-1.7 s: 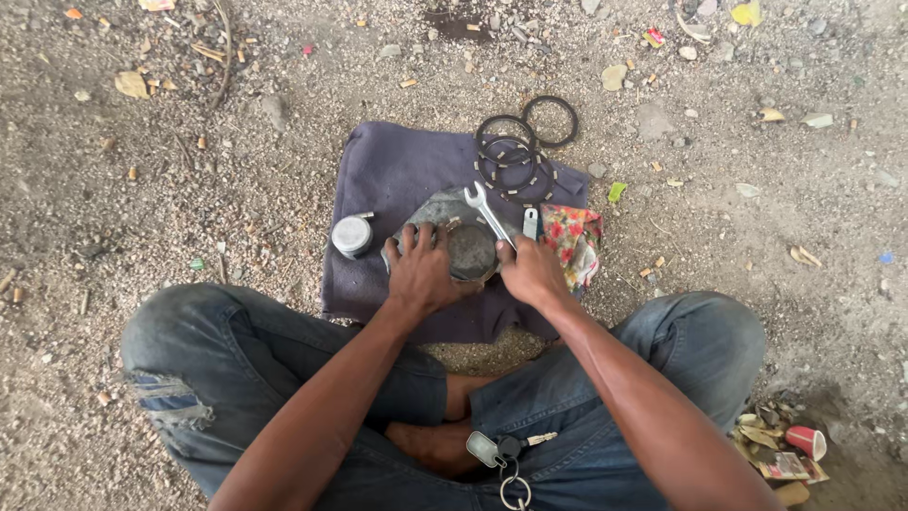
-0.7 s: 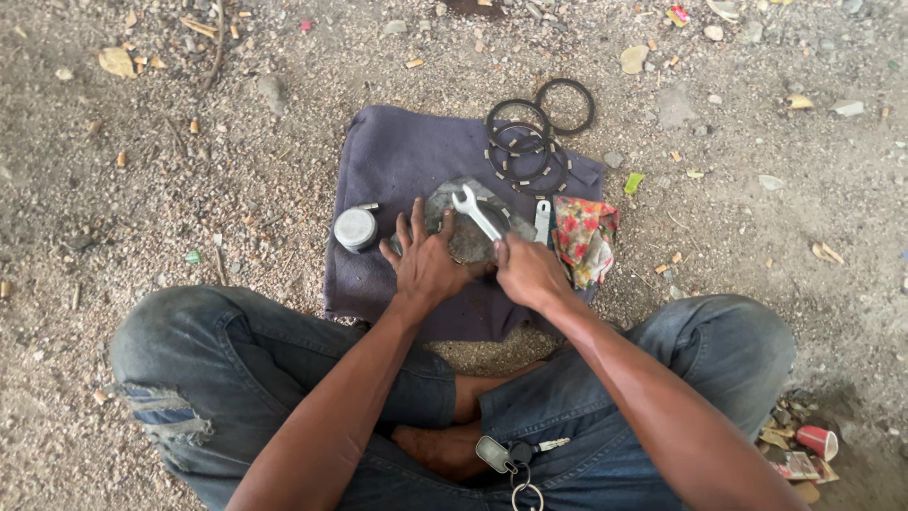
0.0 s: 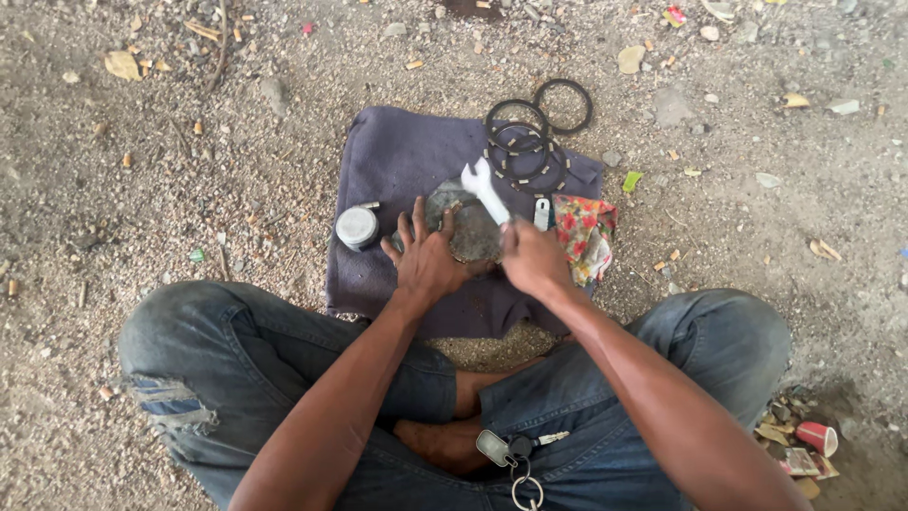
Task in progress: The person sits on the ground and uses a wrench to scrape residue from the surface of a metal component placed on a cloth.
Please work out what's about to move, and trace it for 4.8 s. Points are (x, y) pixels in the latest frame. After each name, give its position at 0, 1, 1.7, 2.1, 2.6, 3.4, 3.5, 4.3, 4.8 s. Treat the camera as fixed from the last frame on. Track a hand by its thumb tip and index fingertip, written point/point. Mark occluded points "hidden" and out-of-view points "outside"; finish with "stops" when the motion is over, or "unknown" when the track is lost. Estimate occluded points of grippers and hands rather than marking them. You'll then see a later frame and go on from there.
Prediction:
silver open-end wrench: (497, 207) (492, 217) (484, 225) (488, 216) (493, 210) (493, 218) stops
left hand: (494, 269)/(446, 211) (492, 271)/(450, 209) (490, 270)/(446, 210) (486, 267)/(437, 207) (439, 209)/(436, 211) (422, 203)/(427, 211) (423, 210)/(425, 208) (472, 255)/(413, 202) (443, 228)/(415, 209)

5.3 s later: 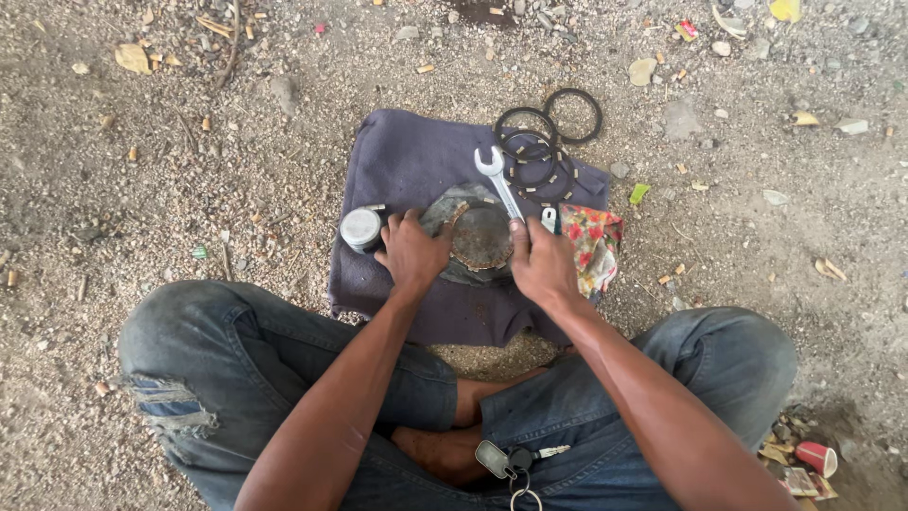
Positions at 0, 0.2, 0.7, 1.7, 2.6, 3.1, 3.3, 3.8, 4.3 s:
silver open-end wrench: (508, 199) (494, 219) (492, 225) (491, 231) (505, 214) (494, 227) (509, 207) (494, 223) (498, 222)
left hand: (451, 231)/(418, 213) (451, 230)/(418, 213) (453, 228)/(417, 213) (452, 230)/(420, 212) (464, 235)/(439, 226) (451, 242)/(443, 249) (457, 234)/(443, 241) (455, 240)/(440, 238) (458, 240)/(432, 240)
right hand: (516, 227)/(519, 243) (506, 238)/(515, 257) (498, 242)/(505, 255) (495, 242)/(508, 259) (517, 240)/(518, 248) (509, 246)/(516, 266) (519, 238)/(519, 249) (508, 244)/(513, 259) (507, 244)/(513, 258)

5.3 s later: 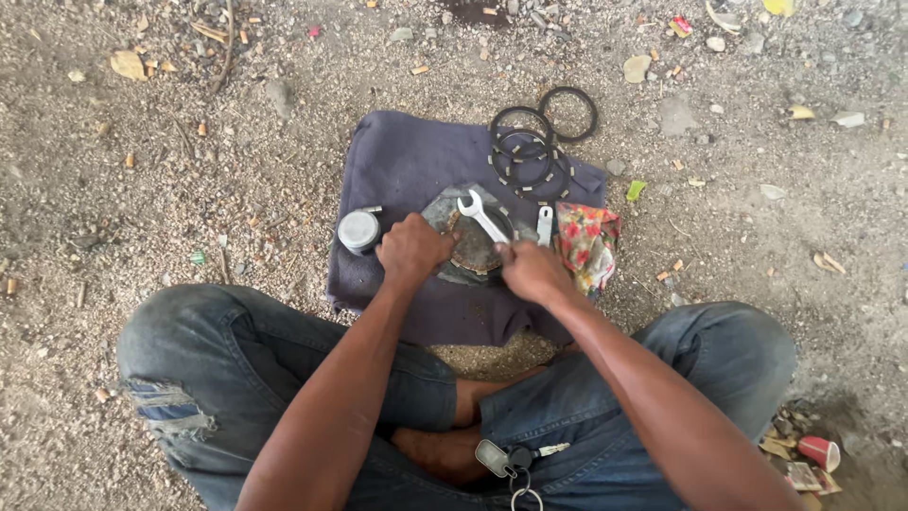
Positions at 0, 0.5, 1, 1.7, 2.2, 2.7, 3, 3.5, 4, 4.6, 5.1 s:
silver open-end wrench: (491, 229) (503, 199) (523, 193) (515, 216) (506, 230) (507, 241) (513, 233) (515, 227) (507, 258) (509, 238) (522, 226)
dark round metal part with rusty rim: (480, 238) (480, 238) (480, 238) (454, 234) stops
left hand: (459, 236)/(420, 232) (458, 236)/(422, 233) (464, 238)/(429, 236) (473, 266)/(437, 199) (464, 279)/(433, 197) (462, 270)/(432, 200) stops
right hand: (496, 242)/(505, 261) (511, 226)/(518, 248) (529, 209)/(532, 233) (528, 233)/(536, 254) (524, 249)/(535, 269) (518, 268)/(523, 283) (521, 256)/(524, 273) (522, 255)/(523, 263) (511, 270)/(519, 287) (514, 264)/(519, 282) (526, 252)/(533, 269)

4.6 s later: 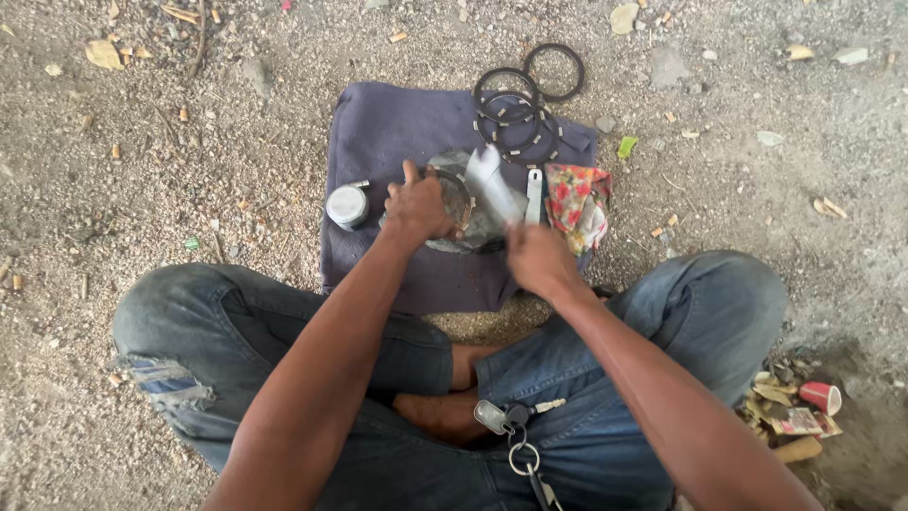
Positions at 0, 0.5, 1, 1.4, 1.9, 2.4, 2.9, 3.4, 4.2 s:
silver open-end wrench: (502, 203) (514, 188) (494, 219) (506, 192) (498, 217) (545, 169) (504, 218) (518, 188) (507, 199)
right hand: (509, 228)/(515, 246) (519, 215)/(529, 232) (507, 237)/(519, 249) (515, 219)/(524, 235) (505, 236)/(514, 246) (543, 206)/(542, 217) (506, 229)/(520, 246) (522, 221)/(528, 238) (514, 230)/(522, 252)

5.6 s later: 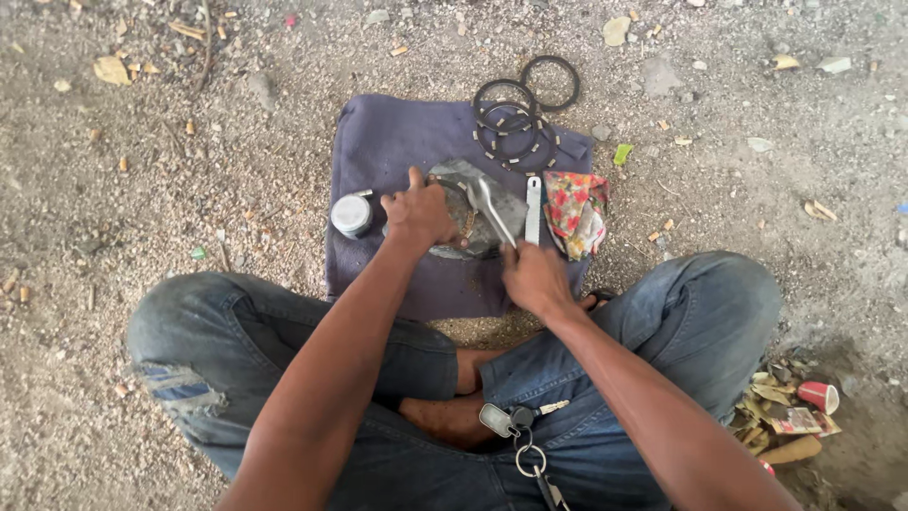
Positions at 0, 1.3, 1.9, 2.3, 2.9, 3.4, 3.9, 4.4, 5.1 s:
silver open-end wrench: (498, 223) (516, 194) (498, 203) (499, 218) (493, 232) (504, 203) (508, 194) (502, 202) (494, 225)
right hand: (506, 246)/(513, 258) (519, 220)/(527, 243) (506, 233)/(513, 248) (504, 238)/(517, 255) (496, 246)/(507, 258) (509, 229)/(515, 254) (514, 223)/(517, 234) (510, 229)/(517, 243) (499, 243)/(514, 263)

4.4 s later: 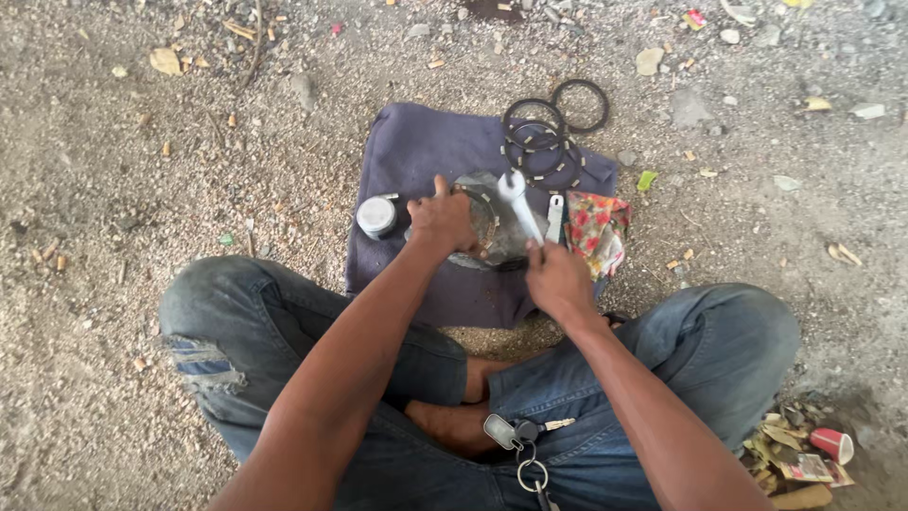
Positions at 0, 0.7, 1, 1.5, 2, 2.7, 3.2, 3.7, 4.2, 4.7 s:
silver open-end wrench: (526, 217) (517, 239) (515, 237) (517, 229) (525, 221) (542, 206) (532, 212) (532, 210) (528, 212) (524, 198)
left hand: (480, 253)/(456, 205) (479, 253)/(456, 209) (483, 257)/(457, 206) (479, 257)/(452, 205) (480, 257)/(452, 206) (480, 259)/(455, 207) (476, 254)/(454, 210) (479, 262)/(452, 205) (485, 254)/(462, 180) (481, 262)/(458, 186)
right hand: (532, 244)/(538, 259) (520, 257)/(533, 278) (519, 251)/(529, 272) (522, 251)/(532, 263) (530, 246)/(535, 270) (541, 234)/(542, 253) (534, 237)/(538, 260) (536, 232)/(536, 250) (540, 224)/(555, 229) (536, 215)/(550, 234)

